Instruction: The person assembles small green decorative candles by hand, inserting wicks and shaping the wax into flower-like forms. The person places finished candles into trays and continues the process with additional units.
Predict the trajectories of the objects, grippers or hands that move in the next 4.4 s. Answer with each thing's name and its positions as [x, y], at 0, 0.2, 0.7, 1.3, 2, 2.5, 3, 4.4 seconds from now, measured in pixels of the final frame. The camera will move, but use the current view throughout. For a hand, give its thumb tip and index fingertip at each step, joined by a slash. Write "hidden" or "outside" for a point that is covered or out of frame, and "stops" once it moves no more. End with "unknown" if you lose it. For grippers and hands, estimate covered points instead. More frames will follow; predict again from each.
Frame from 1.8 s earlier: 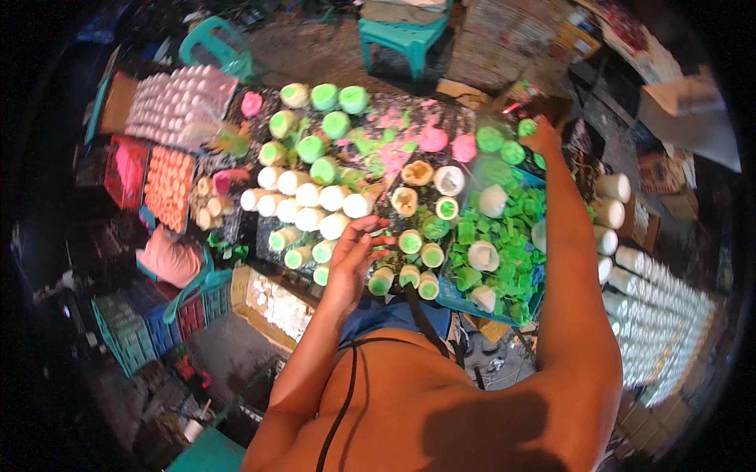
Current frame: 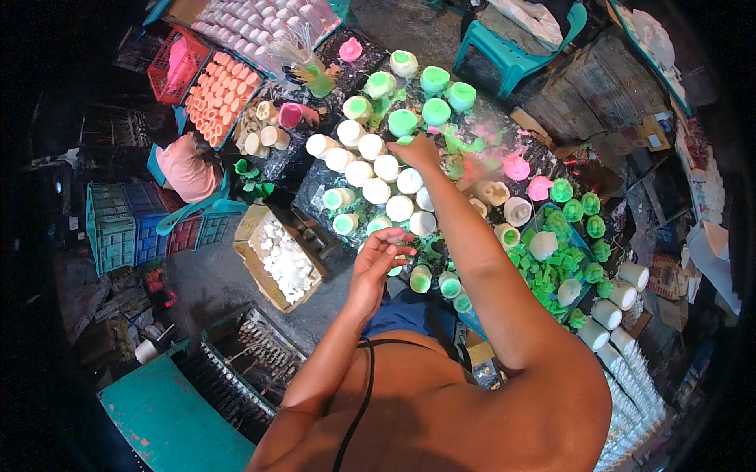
green candle with white flexible mold: [405, 143] [412, 153] [454, 195] [519, 270] [512, 320] [520, 332] [535, 333] [535, 321]
left hand: [393, 245]/[402, 232] [387, 246]/[395, 231] [424, 191]/[430, 179] [496, 220]/[520, 233] [505, 284]/[509, 281] [515, 290]/[521, 284] [536, 295]/[536, 286] [539, 290]/[541, 284]
right hand: [390, 147]/[419, 143] [403, 142]/[421, 144] [439, 206]/[458, 165] [523, 275]/[543, 253] [530, 322]/[526, 296] [538, 325]/[531, 302] [547, 304]/[536, 289] [549, 303]/[542, 288]

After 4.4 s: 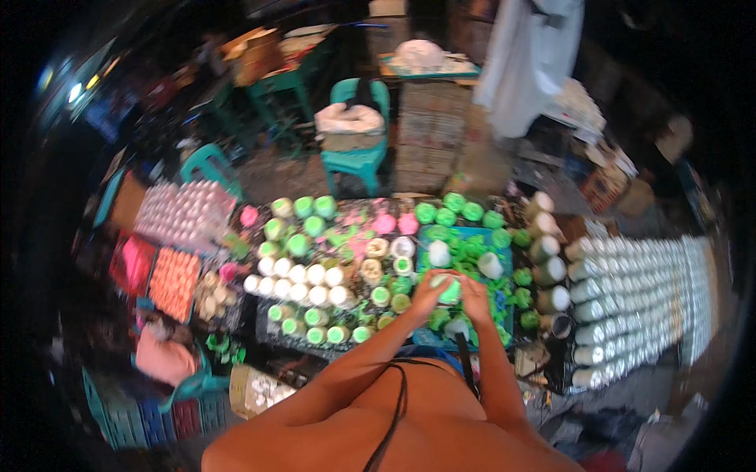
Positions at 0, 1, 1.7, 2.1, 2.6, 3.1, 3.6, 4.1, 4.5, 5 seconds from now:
green candle with white flexible mold: [446, 289] [441, 296] [447, 282] [439, 281] [437, 279] [440, 283] [439, 291] [440, 295] [432, 274] [434, 272]
left hand: [444, 275]/[447, 273] [433, 273]/[443, 275] [435, 272]/[439, 266] [433, 268]/[432, 267] [430, 270]/[426, 274] [435, 271]/[429, 275] [434, 270]/[442, 269] [438, 271]/[449, 273] [419, 260]/[434, 258] [424, 266]/[441, 259]
right hand: [461, 276]/[450, 274] [445, 279]/[448, 282] [441, 285]/[458, 275] [447, 279]/[456, 273] [443, 282]/[449, 277] [451, 277]/[455, 276] [456, 274]/[457, 274] [462, 273]/[465, 275] [451, 278]/[456, 279] [443, 281]/[452, 270]

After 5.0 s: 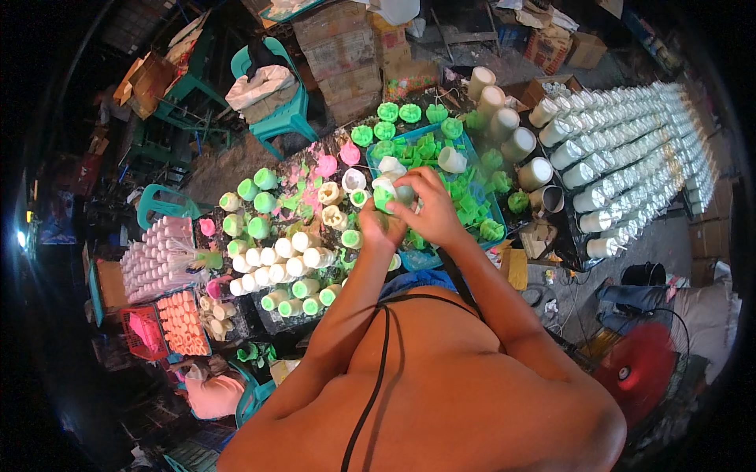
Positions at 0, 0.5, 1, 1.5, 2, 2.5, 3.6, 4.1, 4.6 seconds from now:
green candle with white flexible mold: [387, 194] [400, 187] [406, 192] [400, 186] [405, 190] [412, 194] [402, 192] [400, 197] [395, 188]
left hand: [378, 191]/[393, 176] [381, 180]/[399, 173] [398, 181]/[405, 173] [390, 175]/[393, 173] [389, 177]/[404, 168] [393, 183]/[414, 172] [382, 175]/[389, 163] [373, 171]/[392, 168] [362, 164]/[378, 159]
right hand: [398, 200]/[402, 185] [414, 190]/[415, 184] [413, 182]/[418, 177] [416, 184]/[422, 180] [424, 177]/[424, 177] [432, 170]/[435, 168] [421, 180]/[420, 173] [423, 173]/[422, 166] [401, 203]/[406, 164]

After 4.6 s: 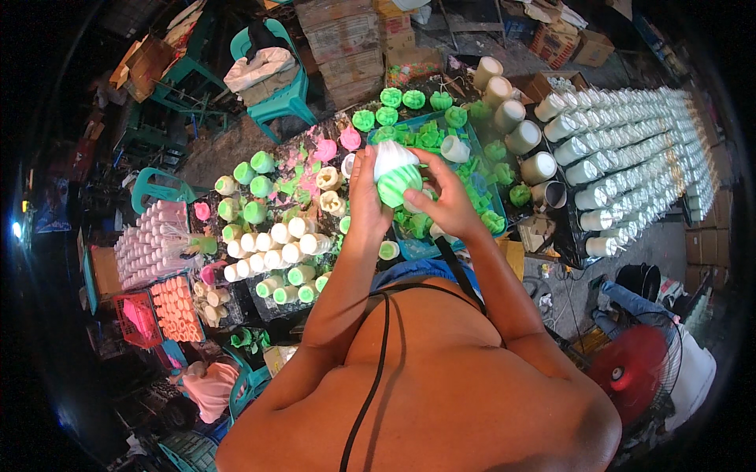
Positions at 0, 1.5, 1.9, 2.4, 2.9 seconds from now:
left hand: [363, 150]/[380, 146] [379, 153]/[414, 151] [380, 152]/[411, 149] [377, 152]/[414, 150] [384, 153]/[417, 153]
right hand: [404, 192]/[410, 152] [423, 162]/[433, 152] [415, 171]/[430, 150] [419, 188]/[425, 150] [425, 170]/[431, 149]

